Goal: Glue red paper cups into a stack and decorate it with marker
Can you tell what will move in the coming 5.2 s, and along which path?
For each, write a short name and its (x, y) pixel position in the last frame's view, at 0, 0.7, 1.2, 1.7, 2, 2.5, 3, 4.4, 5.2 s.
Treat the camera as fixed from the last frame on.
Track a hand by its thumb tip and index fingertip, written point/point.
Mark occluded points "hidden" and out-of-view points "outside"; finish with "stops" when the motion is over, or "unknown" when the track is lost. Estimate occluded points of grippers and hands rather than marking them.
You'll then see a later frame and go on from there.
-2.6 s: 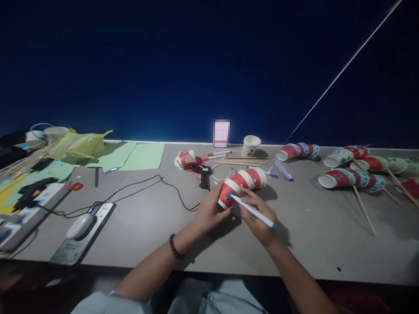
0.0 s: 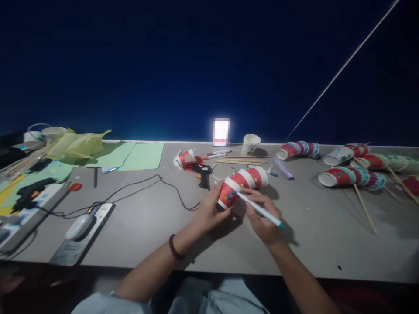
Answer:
white marker with teal end: (260, 209) (260, 210) (259, 210) (258, 213) (256, 213) (258, 214) (257, 215) (256, 214) (270, 214)
right hand: (247, 202)/(247, 200) (247, 204)/(247, 202) (247, 204)/(247, 201) (245, 206)/(245, 203) (245, 206)/(243, 203) (245, 207)/(243, 205) (244, 207)/(243, 207) (244, 206)/(241, 205) (257, 205)/(258, 201)

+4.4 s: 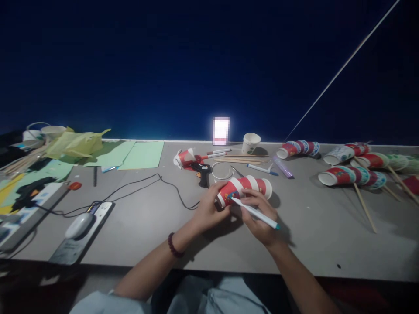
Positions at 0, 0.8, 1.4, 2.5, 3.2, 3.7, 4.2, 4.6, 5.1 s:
stack of red paper cups: (243, 187) (243, 185) (244, 179) (241, 199) (228, 210) (225, 208) stops
white marker with teal end: (256, 213) (270, 213) (258, 205) hidden (284, 195) (270, 208) (269, 208) (268, 211) (268, 212)
left hand: (230, 206)/(228, 184) (229, 203)/(224, 180) (232, 207)/(228, 178) (230, 205)/(228, 184) (233, 203)/(235, 190) (227, 196)/(231, 183) stops
right hand: (243, 205)/(241, 205) (257, 204)/(258, 200) (237, 204)/(251, 187) (263, 185)/(249, 182) (276, 191)/(270, 179) (257, 200)/(255, 193) (256, 200)/(254, 194) (254, 203)/(251, 198) (253, 203)/(250, 198)

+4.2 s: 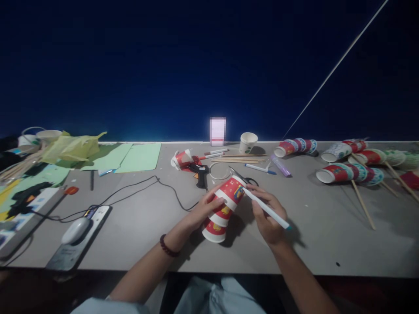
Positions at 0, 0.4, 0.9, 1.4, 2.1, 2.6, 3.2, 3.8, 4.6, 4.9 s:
right hand: (253, 200)/(251, 194) (251, 203)/(248, 198) (251, 203)/(247, 199) (250, 205)/(246, 201) (250, 206)/(246, 204) (256, 203)/(251, 199) (256, 201)/(252, 196) (259, 202)/(256, 198) (258, 205)/(254, 202) (258, 206)/(253, 202)

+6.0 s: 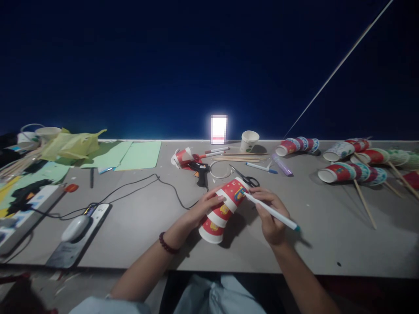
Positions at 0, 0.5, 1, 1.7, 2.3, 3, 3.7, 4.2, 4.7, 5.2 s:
stack of red paper cups: (220, 209) (220, 210) (205, 201) (204, 194) (213, 193) (212, 192) (214, 195) (215, 199) (213, 196) (214, 194)
white marker with teal end: (272, 211) (279, 210) (239, 198) (241, 193) (240, 194) (235, 193) (234, 195) (244, 198) stops
left hand: (226, 197)/(231, 186) (225, 196)/(232, 191) (195, 182)/(219, 192) (188, 175)/(216, 180) (207, 177)/(220, 182) (206, 177)/(218, 182) (208, 179)/(219, 185) (209, 181)/(222, 188) (207, 179)/(220, 187) (207, 177)/(220, 184)
right hand: (258, 202)/(253, 199) (266, 200)/(262, 194) (248, 200)/(237, 187) (245, 199)/(237, 196) (245, 196)/(239, 193) (242, 197)/(235, 196) (241, 200)/(229, 194) (229, 206)/(234, 205) (232, 198)/(234, 198) (249, 181)/(244, 180)

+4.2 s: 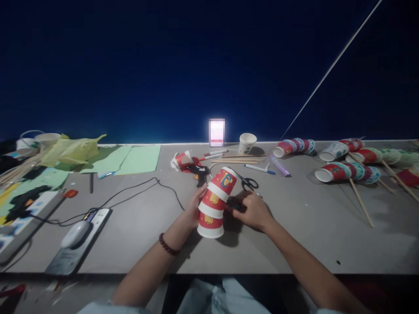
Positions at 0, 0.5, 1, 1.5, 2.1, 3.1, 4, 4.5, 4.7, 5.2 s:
white marker with blue tip: (260, 169) (260, 169) (260, 169) (258, 165) (253, 166) (248, 167) (258, 164) (261, 172) (257, 176) (255, 179)
blue marker cap: (271, 173) (271, 173) (271, 173) hidden hidden hidden (255, 156) (284, 193) stops
left hand: (209, 184)/(221, 190) (206, 181)/(219, 189) (207, 180)/(220, 186) (207, 180)/(220, 186) (207, 182)/(220, 186) (208, 182)/(219, 187) (210, 183)/(221, 190) (214, 186)/(223, 191) stops
right hand: (229, 208)/(233, 206) (232, 200)/(234, 199) (248, 182)/(243, 182) (263, 168)/(261, 167) (255, 172)/(252, 172) (251, 172)/(250, 172) (257, 167)/(250, 166) (252, 171)/(251, 173) (247, 178)/(248, 179) (244, 182)/(243, 183)

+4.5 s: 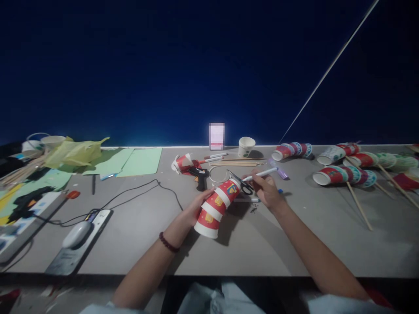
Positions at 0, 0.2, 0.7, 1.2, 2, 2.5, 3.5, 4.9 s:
white marker with blue tip: (259, 174) (255, 178) (253, 180) (253, 181) (253, 182) (255, 180) (273, 169) (246, 185)
blue marker cap: (280, 191) (280, 191) (280, 191) (280, 191) (280, 191) (280, 191) (280, 191) (254, 207)
right hand: (251, 174)/(250, 175) (246, 180)/(246, 181) (242, 183)/(242, 185) (243, 183)/(242, 185) (244, 185)/(244, 187) (247, 181)/(246, 184) (269, 173)/(273, 169) (237, 184)/(238, 186)

